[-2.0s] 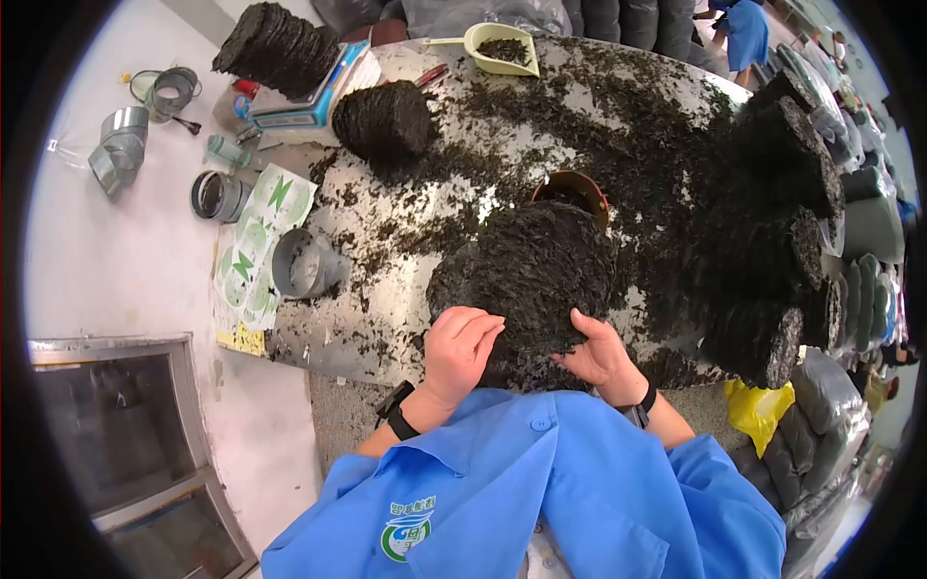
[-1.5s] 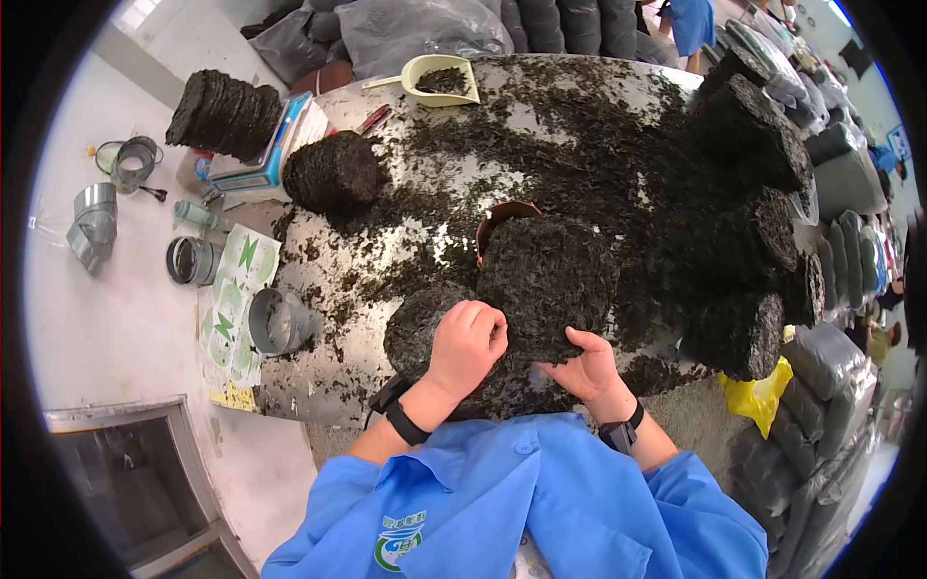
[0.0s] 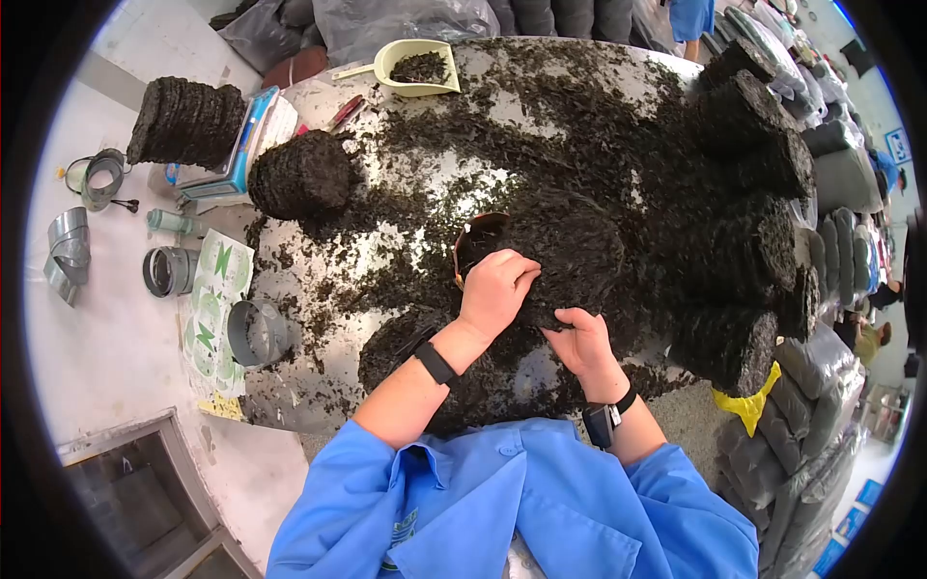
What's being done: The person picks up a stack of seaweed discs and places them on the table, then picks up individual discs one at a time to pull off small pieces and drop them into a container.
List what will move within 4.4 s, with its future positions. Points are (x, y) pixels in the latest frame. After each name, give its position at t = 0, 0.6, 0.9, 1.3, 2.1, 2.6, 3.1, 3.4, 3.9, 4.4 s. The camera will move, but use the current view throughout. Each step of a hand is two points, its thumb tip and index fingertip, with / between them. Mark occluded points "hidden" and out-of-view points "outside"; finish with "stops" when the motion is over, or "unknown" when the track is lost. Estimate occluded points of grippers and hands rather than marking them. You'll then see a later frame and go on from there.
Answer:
dark round seaweed disc: (562, 258) (558, 279) (586, 256) (497, 295) (570, 357) (570, 357) hidden hidden hidden hidden
dark round seaweed disc: (406, 355) (406, 355) (406, 355) (406, 355) (422, 379) (467, 375) (564, 346) (577, 336) stops
dark round seaweed disc: hidden hidden hidden hidden hidden (440, 429) (440, 429) (443, 395) (432, 374) (432, 374)
left hand: (535, 273)/(535, 269) (504, 258)/(506, 257) (481, 249)/(487, 265) (447, 291)/(448, 270) (383, 367)/(364, 364) (386, 355)/(398, 344) (420, 366)/(378, 328) (396, 360)/(379, 340) (406, 388)/(396, 368) (389, 392)/(349, 370)
right hand: (559, 312)/(559, 280) (575, 308)/(559, 292) (574, 303)/(577, 276) (552, 328)/(567, 281) (460, 440)/(460, 368) (509, 409)/(493, 392) (598, 361)/(601, 347) (611, 358)/(629, 347) (581, 322)/(585, 320) (612, 295)/(615, 297)

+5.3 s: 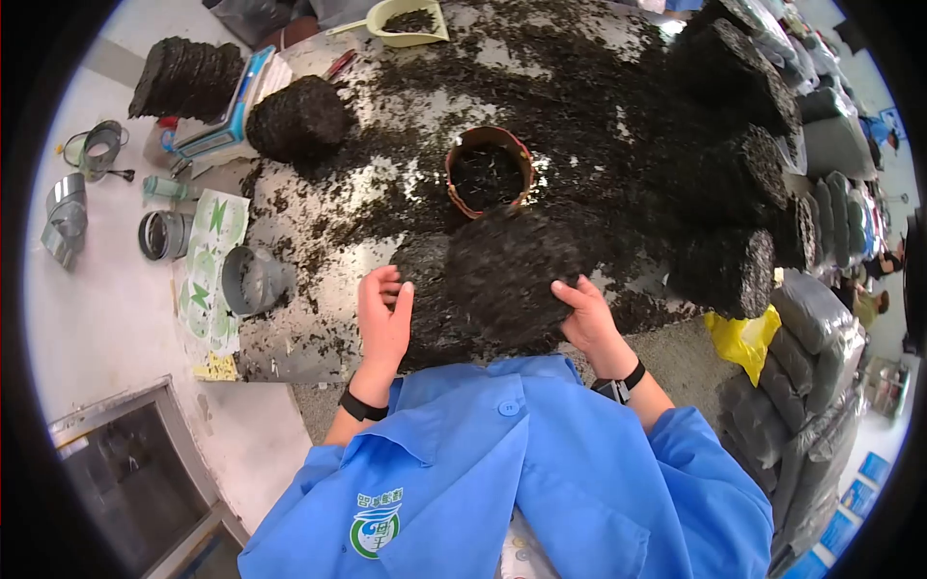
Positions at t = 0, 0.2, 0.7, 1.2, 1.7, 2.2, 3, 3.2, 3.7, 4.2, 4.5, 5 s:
dark round seaweed disc: (513, 278) (568, 240) (565, 241) (565, 241) (565, 241) hidden hidden hidden hidden hidden hidden hidden
dark round seaweed disc: (430, 292) (430, 292) (448, 280) (436, 286) (445, 283) (539, 259) (572, 224) (569, 200) (562, 193) (576, 221) (564, 237) (570, 242)
left hand: (412, 285)/(393, 268) (414, 301)/(373, 276) (418, 303)/(389, 280) (402, 315)/(376, 291) (403, 291)/(402, 273) (474, 272)/(462, 252) (525, 259)/(524, 252) (517, 229)/(511, 221) (555, 231)/(555, 224) (466, 172)/(456, 173) (494, 204)/(500, 200) (421, 296)/(392, 269)
right hand: (552, 285)/(549, 270) (580, 289)/(581, 256) (480, 308)/(504, 263) (461, 299)/(482, 263) (525, 321)/(502, 305) (558, 297)/(546, 276) (574, 275)/(552, 248) (570, 244)/(552, 221) (558, 247)/(558, 223) (587, 262)/(580, 240) (591, 267)/(586, 249) (487, 296)/(504, 273)

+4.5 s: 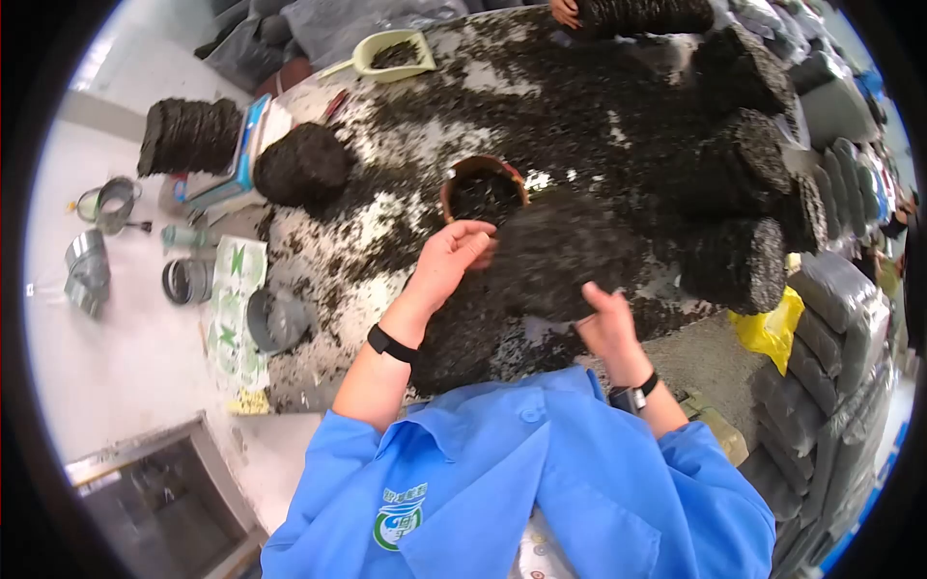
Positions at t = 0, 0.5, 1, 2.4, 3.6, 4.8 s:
dark round seaweed disc: (453, 326) (455, 314) (434, 314) (519, 190) (548, 166) (551, 267)
left hand: (483, 237)/(490, 231) (431, 326)/(401, 303) (399, 320)/(391, 306) (491, 241)/(488, 230) (471, 180)/(463, 176) (534, 294)/(544, 282)
right hand: (587, 285)/(582, 267) (494, 320)/(510, 296) (498, 319)/(513, 285) (546, 232)/(538, 215) (550, 216)/(560, 196) (580, 291)/(578, 272)

